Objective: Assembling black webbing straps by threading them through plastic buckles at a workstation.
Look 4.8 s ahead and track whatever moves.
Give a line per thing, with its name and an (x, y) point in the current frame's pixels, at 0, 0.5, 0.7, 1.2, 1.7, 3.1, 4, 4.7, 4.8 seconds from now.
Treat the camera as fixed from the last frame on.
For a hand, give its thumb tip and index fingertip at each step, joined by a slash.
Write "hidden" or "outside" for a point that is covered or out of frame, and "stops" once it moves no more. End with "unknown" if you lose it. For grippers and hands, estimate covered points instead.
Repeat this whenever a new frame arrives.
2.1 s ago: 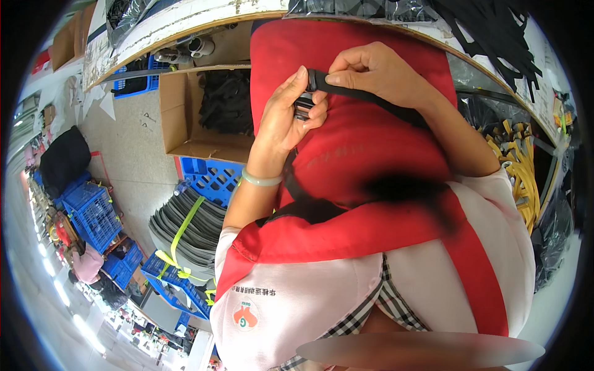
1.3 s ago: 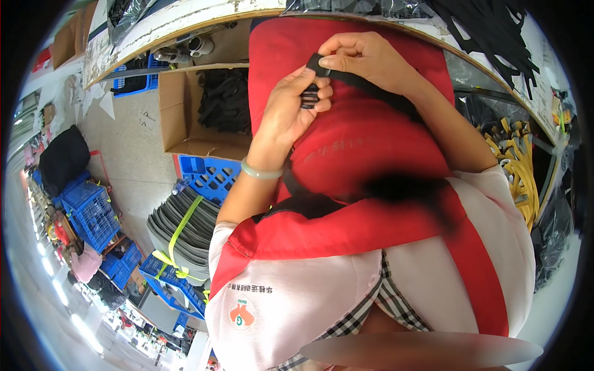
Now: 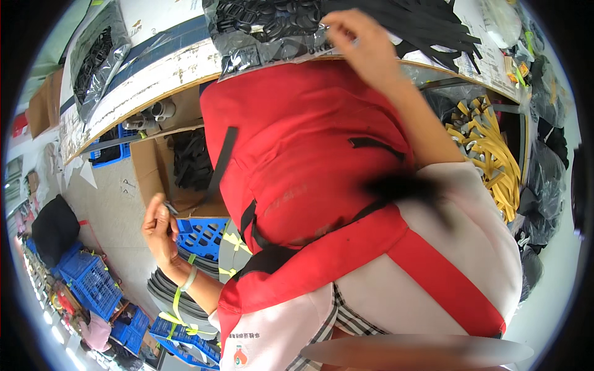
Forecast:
black webbing strap: hidden hidden (353, 13) (300, 133) (302, 135) (305, 138) (311, 136) stops
black plastic buckle: hidden (216, 151) (237, 135) (245, 120) (246, 124) (246, 122) (254, 122) (262, 125) (263, 125)
left hand: (163, 207)/(163, 198) (219, 154)/(216, 140) (240, 135)/(234, 119) (249, 124)/(245, 123) (255, 126)/(254, 121) (253, 126)/(247, 124) (259, 129)/(254, 124) (270, 131)/(265, 130) (270, 132)/(266, 129)
right hand: (333, 34)/(328, 23) (349, 17)/(350, 5) (366, 2)/outside (275, 119)/(277, 121) (270, 123)/(276, 129) (263, 116)/(264, 123) (257, 119)/(263, 123) (257, 115)/(261, 107) (259, 115)/(263, 107)

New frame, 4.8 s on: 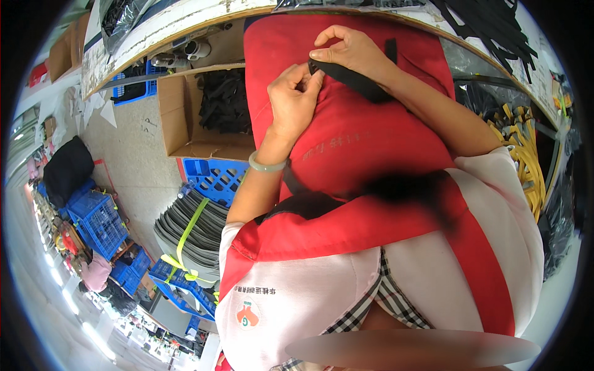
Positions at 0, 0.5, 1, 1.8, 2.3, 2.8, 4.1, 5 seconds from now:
black webbing strap: (366, 87) (371, 87) (371, 85) (363, 85) (334, 67) (324, 65) hidden hidden
black plastic buckle: (314, 66) (318, 63) (313, 61) (313, 58) (311, 48) (314, 52) hidden hidden
left hand: (320, 75)/(316, 71) (321, 74)/(318, 66) (319, 71)/(318, 66) (308, 67)/(312, 65) (306, 53)/(308, 47) (312, 60)/(312, 48) outside outside
right hand: (313, 54)/(316, 48) (330, 64)/(333, 72) (325, 59)/(331, 68) (325, 54)/(318, 59) (330, 56)/(335, 62) (326, 46)/(324, 50) (336, 63)/(337, 67) outside/(364, 1)

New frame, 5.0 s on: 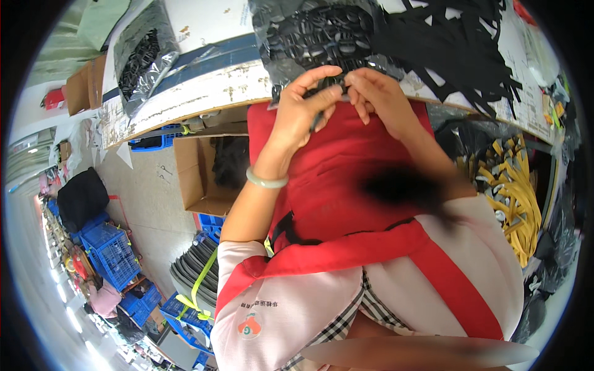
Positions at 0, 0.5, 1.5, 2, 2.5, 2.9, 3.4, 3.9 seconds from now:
black webbing strap: hidden hidden (397, 46) (393, 52) (391, 52) (394, 55) (357, 167) (361, 153)
black plastic buckle: (338, 82) (331, 149) (323, 137) (321, 129) (326, 129) (331, 130) (329, 124) (323, 122)
handful of black plastic buckles: (317, 116) (312, 170) (313, 163) (307, 161) (313, 160) (318, 159) (319, 161) (311, 148)
left hand: (336, 91)/(337, 74) (315, 135)/(336, 141) (312, 133)/(323, 137) (307, 130)/(318, 135) (317, 131)/(330, 136) (323, 131)/(335, 136) (323, 136)/(330, 125) (326, 136)/(325, 125)
right hand: (353, 77)/(346, 87) (337, 137)/(339, 140) (396, 52)/(393, 32) (390, 58)/(390, 41) (387, 57)/(387, 42) (385, 57)/(385, 48) (340, 145)/(343, 148) (339, 123)/(336, 128)

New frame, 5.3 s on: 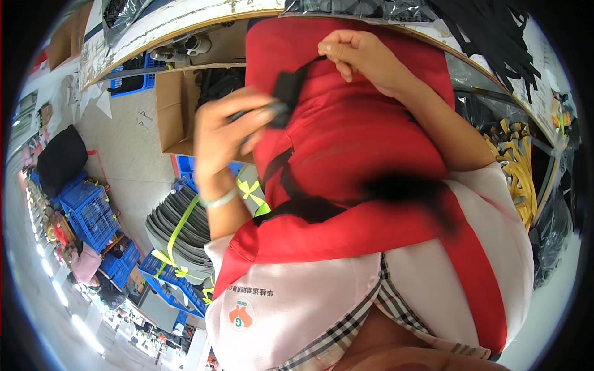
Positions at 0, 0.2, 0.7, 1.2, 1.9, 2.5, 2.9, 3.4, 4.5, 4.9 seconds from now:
black webbing strap: (295, 82) (255, 86) hidden hidden hidden hidden hidden hidden hidden hidden
black webbing strap: hidden hidden hidden outside outside (462, 22) (375, 84) (375, 82) (353, 73) (342, 73)
black plastic buckle: (278, 110) (182, 117) hidden hidden hidden hidden hidden hidden hidden hidden
black plastic buckle: hidden hidden (309, 67) (301, 68) (317, 64) (322, 53) (335, 48) (341, 49) (344, 54) (336, 59)
handful of black plastic buckles: hidden hidden (279, 102) (291, 96) (306, 97) (310, 90) (311, 72) (316, 84) (314, 71) (306, 74)
left hand: (263, 111)/(272, 100) (160, 139)/(159, 126) (283, 67)/(292, 63) (293, 59)/(301, 62) (314, 65)/(321, 66) (315, 58)/(326, 66) (337, 61)/(339, 54) (331, 65)/(335, 57) (338, 60)/(337, 56) (332, 64)/(336, 59)
right hand: (325, 48)/(322, 57) (306, 66)/(304, 71) (322, 61)/(320, 67) outside outside (438, 19)/outside (356, 51)/(352, 63) (355, 47)/(342, 54) (357, 65)/(356, 50) (350, 55)/(346, 51)

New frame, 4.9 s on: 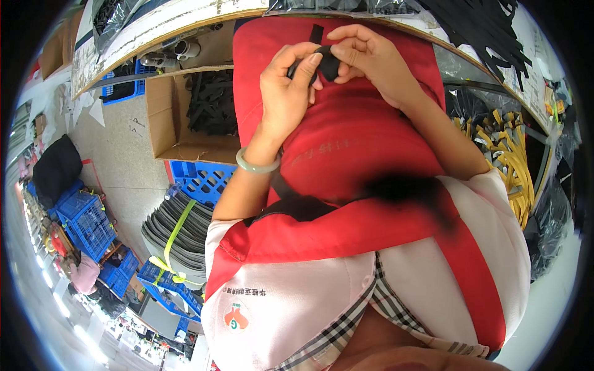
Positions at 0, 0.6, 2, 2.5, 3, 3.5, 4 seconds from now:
black webbing strap: (329, 67) (237, 84) hidden hidden hidden hidden hidden
black webbing strap: hidden hidden outside (350, 79) (357, 79) (337, 76) (318, 68)
black plastic buckle: (323, 54) (173, 121) hidden hidden hidden hidden hidden
black plastic buckle: hidden hidden (294, 54) (305, 53) (310, 51) (304, 49) (301, 48)
handful of black plastic buckles: (293, 70) (155, 162) (286, 86) (282, 75) (290, 79) (287, 90) hidden
left hand: (319, 59)/(322, 53) (147, 137)/(143, 124) (295, 57)/(300, 62) (304, 63)/(301, 55) (310, 63)/(304, 57) (296, 59)/(301, 56) (296, 52)/(299, 49)
right hand: (336, 49)/(332, 46) (283, 76)/(286, 82) outside (319, 51)/(321, 65) (325, 42)/(317, 53) (316, 48)/(308, 51) (318, 65)/(332, 74)

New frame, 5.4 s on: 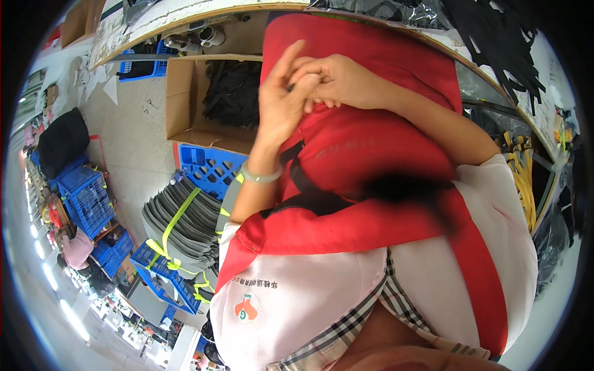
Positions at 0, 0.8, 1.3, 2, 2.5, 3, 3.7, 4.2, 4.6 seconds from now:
black webbing strap: hidden hidden (470, 48) (383, 85) (373, 55) (378, 73) (366, 83) (263, 119) hidden
black plastic buckle: hidden (331, 49) (347, 55) (370, 52) (371, 61) (363, 48) (365, 71) (176, 121) hidden
handful of black plastic buckles: hidden (328, 73) (340, 77) (342, 66) (340, 72) (329, 62) (327, 73) (173, 143) (252, 73)
left hand: (308, 73)/(298, 49) (322, 45)/(336, 53) (339, 51)/(353, 60) (367, 62)/(372, 55) (364, 64)/(367, 60) (358, 49)/(360, 46) (355, 72)/(359, 64) (165, 121)/(166, 111) (256, 77)/(249, 62)
right hand: (304, 84)/(299, 86) (458, 31)/(459, 26) (475, 67)/(475, 57) (390, 62)/(386, 72) (385, 50)/(373, 54) (384, 60)/(382, 57) (376, 54)/(370, 60) (386, 46)/(382, 44) outside

